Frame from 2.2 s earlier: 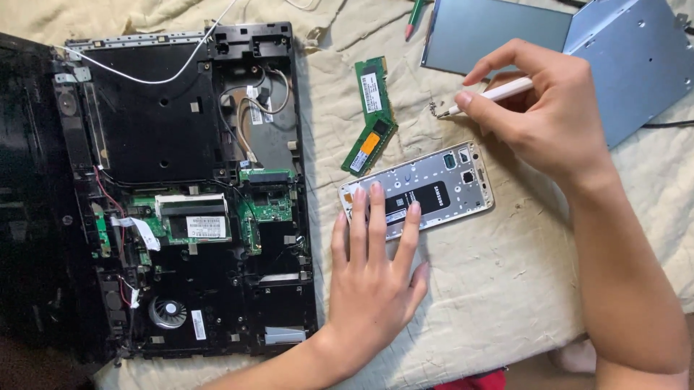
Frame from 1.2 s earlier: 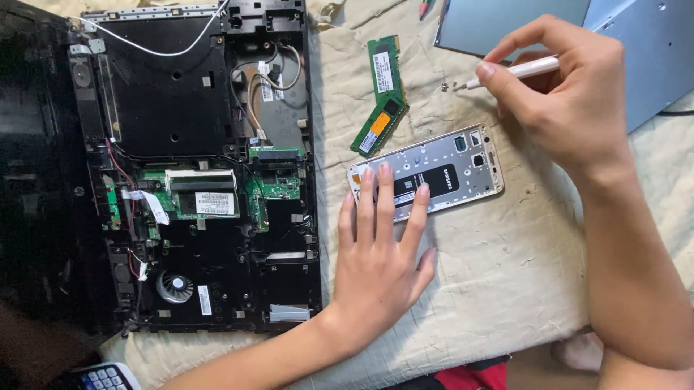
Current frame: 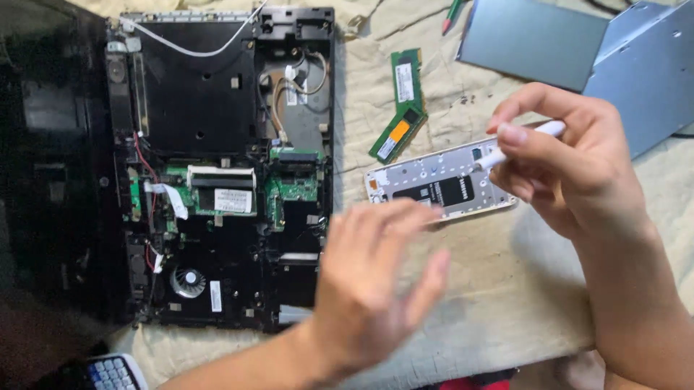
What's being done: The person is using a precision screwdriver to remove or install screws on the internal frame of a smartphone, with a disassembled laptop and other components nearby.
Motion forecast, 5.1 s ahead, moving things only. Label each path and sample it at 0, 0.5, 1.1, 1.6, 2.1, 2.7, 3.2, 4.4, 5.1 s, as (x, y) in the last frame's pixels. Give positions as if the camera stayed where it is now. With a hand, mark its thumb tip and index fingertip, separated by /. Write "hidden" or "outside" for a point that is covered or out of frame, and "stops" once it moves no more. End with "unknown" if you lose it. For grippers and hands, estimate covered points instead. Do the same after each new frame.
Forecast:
white precision screwdriver: (518, 146) (492, 185) (493, 188) (466, 202) (465, 195) (465, 186) (473, 184) (471, 207) (469, 208)
left hand: (442, 254)/(435, 209) (435, 224)/(431, 219) (405, 217)/(416, 210) (391, 211)/(395, 200) (387, 207)/(387, 208) (404, 208)/(391, 208) (404, 211)/(396, 214) (401, 215)/(405, 170) (400, 215)/(405, 172)
right hand: (507, 137)/(501, 127) (487, 177)/(483, 165) (476, 190)/(484, 168) (442, 201)/(454, 189) (439, 203)/(448, 188) (447, 196)/(454, 171) (450, 197)/(456, 172) (450, 214)/(436, 195) (447, 216)/(434, 194)

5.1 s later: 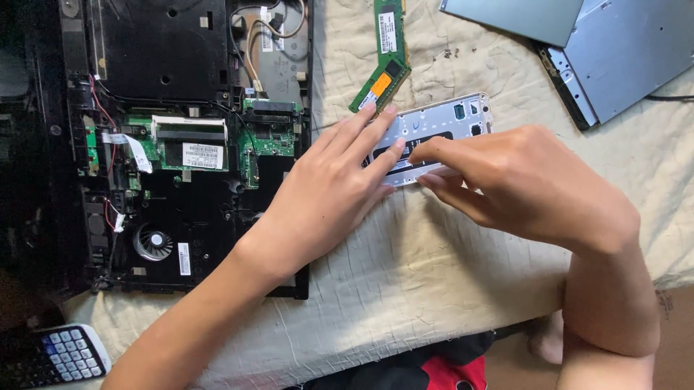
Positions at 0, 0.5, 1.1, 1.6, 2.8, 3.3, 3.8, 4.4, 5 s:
white precision screwdriver: (461, 177) (458, 174) (460, 171) (458, 168) (462, 149) (458, 148) (455, 147) (475, 146) (453, 173)
left hand: (389, 185)/(396, 139) (390, 184)/(397, 138) (389, 185)/(396, 138) (388, 185)/(394, 138) (404, 165)/(393, 164) (403, 163)/(389, 163) (397, 158)/(384, 158) (405, 178)/(387, 109) (387, 182)/(383, 114)
right hand: (437, 185)/(426, 161) (441, 182)/(430, 157) (438, 173)/(435, 156) (436, 171)/(437, 159) (454, 158)/(437, 140) (449, 157)/(435, 138) (444, 155)/(432, 144) (439, 159)/(450, 142) (431, 180)/(447, 176)

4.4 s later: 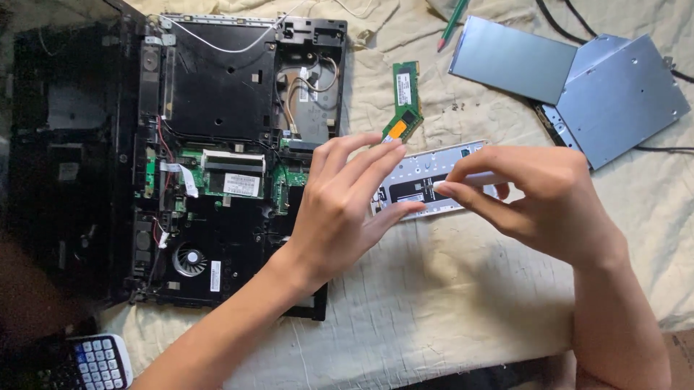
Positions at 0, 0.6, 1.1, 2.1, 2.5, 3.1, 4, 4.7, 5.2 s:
white precision screwdriver: (477, 181) (460, 204) (456, 206) hidden hidden hidden hidden hidden hidden
left hand: (418, 207)/(404, 150) (402, 212)/(400, 154) (402, 213)/(399, 154) (400, 212)/(397, 164) (401, 213)/(396, 165) (402, 213)/(397, 166) (401, 212)/(395, 167) (401, 213)/(394, 167) (404, 223)/(396, 169)
right hand: (447, 191)/(456, 178) (441, 211)/(454, 207) (442, 212)/(453, 209) (448, 218)/(431, 185) (431, 209)/(445, 192) (448, 217)/(429, 191) (434, 208)/(439, 192) (437, 225)/(426, 214) (446, 237)/(434, 222)

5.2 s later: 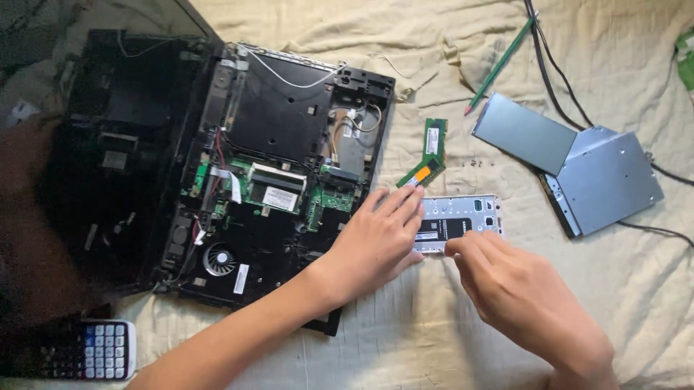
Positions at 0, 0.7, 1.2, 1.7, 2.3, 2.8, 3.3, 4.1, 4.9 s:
white precision screwdriver: hidden hidden (445, 256) (440, 257) (445, 251) (440, 255) (453, 256) (458, 257) (463, 260)
left hand: (419, 254)/(418, 206) (418, 259)/(415, 214) (420, 256)/(417, 210) (421, 254)/(421, 208) (420, 252)/(419, 204) (419, 251)/(417, 205) (408, 241)/(416, 202) (407, 237)/(414, 202) (420, 248)/(418, 203)
right hand: (458, 267)/(450, 251) (448, 264)/(448, 245) (448, 267)/(453, 258) (448, 261)/(469, 267) (450, 269)/(448, 240) (447, 263)/(450, 255) (450, 264)/(454, 262) (447, 258)/(457, 258) (451, 258)/(455, 258)

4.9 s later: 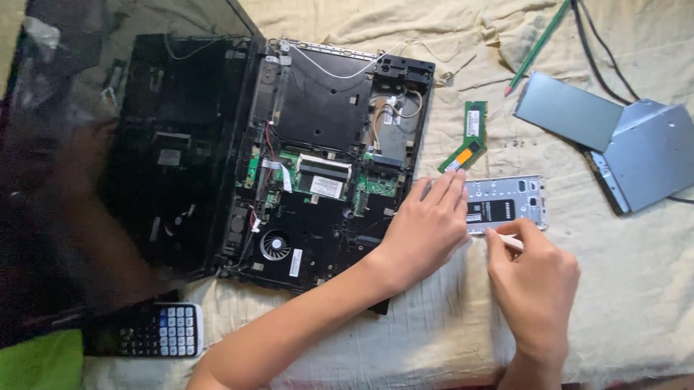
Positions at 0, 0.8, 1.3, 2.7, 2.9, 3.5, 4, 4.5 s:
white precision screwdriver: (507, 242) (595, 131) (576, 145) (545, 148) stops
right hand: (495, 239)/(499, 240) (564, 123)/(576, 123) (544, 142)/(564, 126) (519, 146)/(535, 132) stops

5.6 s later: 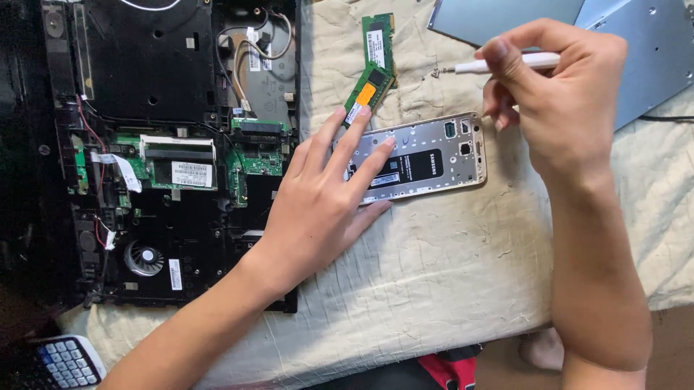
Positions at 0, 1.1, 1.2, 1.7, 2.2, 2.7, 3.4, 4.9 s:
white precision screwdriver: (502, 64) (498, 57) (498, 58) (496, 63) (509, 63) (509, 71) (508, 68) (501, 49)
left hand: (384, 200)/(389, 137) (385, 200)/(390, 138) (385, 202)/(390, 138) (384, 200)/(390, 137) (405, 145)/(403, 100) (450, 80)/(441, 76) (414, 74)/(417, 47) (448, 254)/(444, 194)
right hand: (481, 45)/(483, 64) (469, 57)/(479, 43) (470, 56)/(482, 38) (473, 64)/(476, 52) (492, 45)/(492, 69) (480, 63)/(485, 75) (479, 58)/(487, 63) (476, 53)/(493, 45)

